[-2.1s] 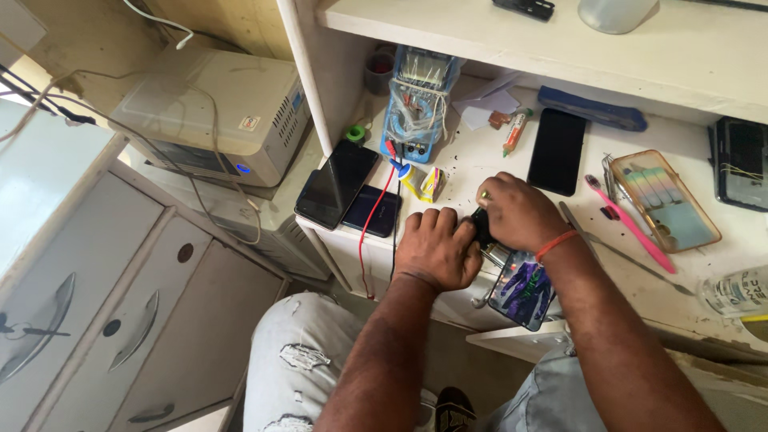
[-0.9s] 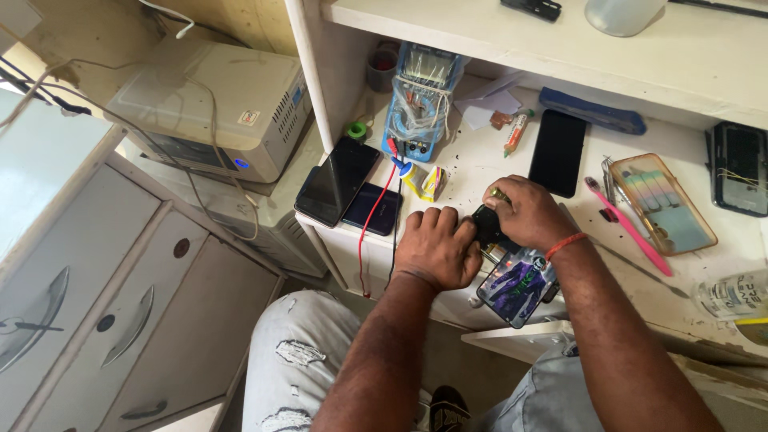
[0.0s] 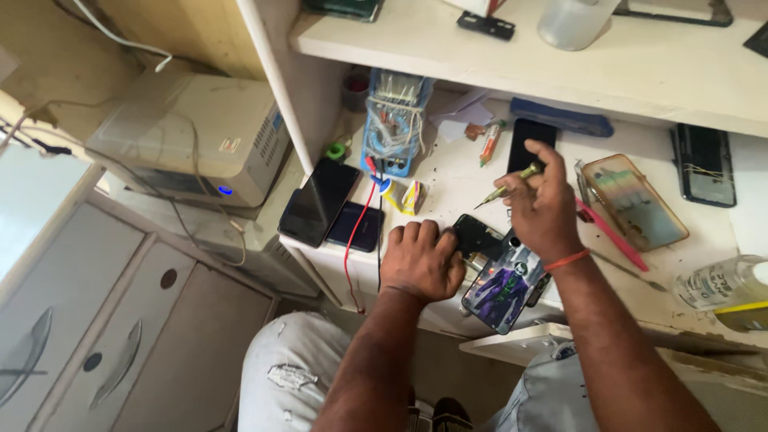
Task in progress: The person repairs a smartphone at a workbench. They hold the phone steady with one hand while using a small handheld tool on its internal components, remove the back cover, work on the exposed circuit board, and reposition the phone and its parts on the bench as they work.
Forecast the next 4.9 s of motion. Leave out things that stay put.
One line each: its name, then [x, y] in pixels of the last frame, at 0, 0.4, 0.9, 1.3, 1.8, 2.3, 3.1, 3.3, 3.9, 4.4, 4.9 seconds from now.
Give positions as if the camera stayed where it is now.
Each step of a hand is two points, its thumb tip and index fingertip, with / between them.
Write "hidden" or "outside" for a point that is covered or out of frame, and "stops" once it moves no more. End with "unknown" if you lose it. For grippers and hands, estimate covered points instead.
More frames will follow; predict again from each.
small yellow-green precision screwdriver: [509, 186] [495, 193] [491, 194] [485, 195] [485, 189] [489, 193] [490, 193] [486, 195] [486, 191] [505, 184] [490, 230]
opened black smartphone body: [492, 248] [491, 249] [487, 248] [488, 247] [486, 247] [485, 248] [485, 247] [485, 247] [483, 247] [485, 248] [473, 243]
left hand: [458, 258]/[452, 238] [457, 257]/[452, 236] [458, 257]/[451, 241] [458, 257]/[452, 238] [457, 257]/[449, 241] [458, 258]/[444, 245] [459, 256]/[445, 253] [458, 257]/[445, 253] [454, 261]/[444, 255] [455, 263]/[445, 255] [402, 222]/[415, 241]
right hand: [510, 175]/[525, 150] [493, 184]/[499, 160] [487, 187]/[494, 163] [479, 190]/[485, 162] [465, 195]/[477, 161] [471, 195]/[483, 166] [476, 197]/[484, 163] [473, 199]/[483, 156] [475, 193]/[485, 167] [497, 185]/[518, 149] [462, 259]/[478, 220]

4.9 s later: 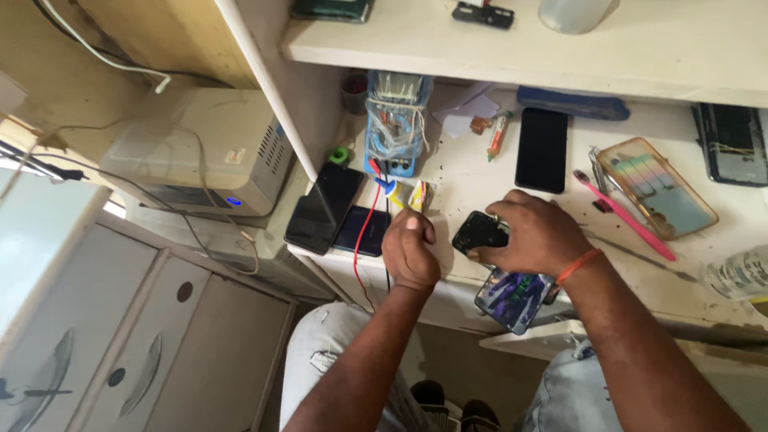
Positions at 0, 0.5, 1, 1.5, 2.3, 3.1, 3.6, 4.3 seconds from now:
small yellow-green precision screwdriver: [503, 226] [528, 201] [570, 182] [491, 216] hidden [560, 228] hidden hidden
opened black smartphone body: [486, 240] [519, 220] [552, 198] [484, 234] [497, 245] stops
phone back cover with purple Joker graphic: [516, 294] [552, 277] [584, 258] [530, 281] [525, 258] [524, 223] [502, 239] [503, 239]
left hand: [411, 222]/[425, 241] [405, 208]/[423, 230] [420, 205]/[435, 229] [435, 212]/[441, 229] [441, 214]/[442, 223] [444, 214]/[442, 219] stops
right hand: [476, 257]/[490, 216] [505, 246]/[515, 197] [538, 220]/[552, 175] [480, 259]/[481, 219] [491, 282]/[560, 208] [532, 265]/[545, 216] [518, 279]/[520, 222] [522, 282]/[520, 225]

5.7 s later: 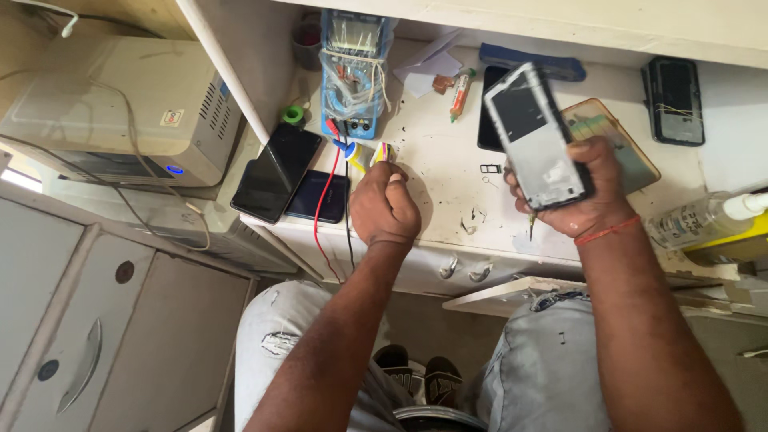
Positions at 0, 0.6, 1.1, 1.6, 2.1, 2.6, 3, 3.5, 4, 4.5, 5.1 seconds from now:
small yellow-green precision screwdriver: [532, 218] [537, 222] [537, 226] [545, 236] [502, 186] [499, 183] hidden hidden hidden [482, 189] [491, 191]
opened black smartphone body: [535, 137] [550, 139] [541, 148] [507, 175] [468, 198] [467, 184] [510, 170] [510, 166] [503, 168] [449, 196] [445, 210]
phone back cover with purple Joker graphic: [548, 132] [567, 137] [559, 145] [514, 170] [469, 191] [465, 177] [513, 166] [514, 161] [507, 164] [448, 192] [459, 184]
left hand: [396, 178]/[402, 178] [415, 190]/[419, 186] [466, 254]/[459, 242] [478, 237]/[467, 233] [453, 236]/[454, 216] [391, 204]/[389, 190] [404, 207]/[407, 189] [419, 226]/[410, 212] stops
right hand: [578, 150]/[524, 139] [587, 153]/[530, 147] [567, 169]/[534, 146] [522, 193]/[512, 183] [477, 220]/[484, 205] [471, 216]/[483, 202] [510, 185]/[510, 191] [515, 183]/[512, 188] [503, 182]/[504, 191] [454, 228]/[476, 194] [466, 215]/[477, 184]

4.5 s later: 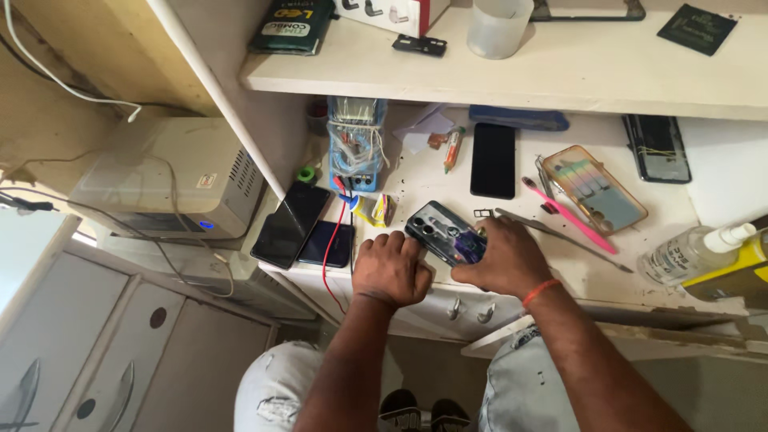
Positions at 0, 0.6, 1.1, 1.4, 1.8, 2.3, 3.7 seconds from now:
small yellow-green precision screwdriver: [482, 232] [492, 233] [484, 237] [489, 241] [494, 245] [502, 251] [511, 220]
opened black smartphone body: [449, 239] [447, 252] [450, 255] [453, 246] [457, 250] [454, 250] [449, 242]
left hand: [422, 267]/[414, 253] [427, 268]/[417, 255] [428, 264]/[414, 251] [425, 263]/[415, 226] [426, 263]/[417, 230] [428, 263]/[421, 237] [429, 258]/[415, 229]
right hand: [458, 270]/[477, 237] [468, 257]/[479, 227] [463, 272]/[475, 223] [463, 284]/[470, 229] [475, 285]/[481, 237] [479, 291]/[491, 244] [472, 284]/[490, 237]

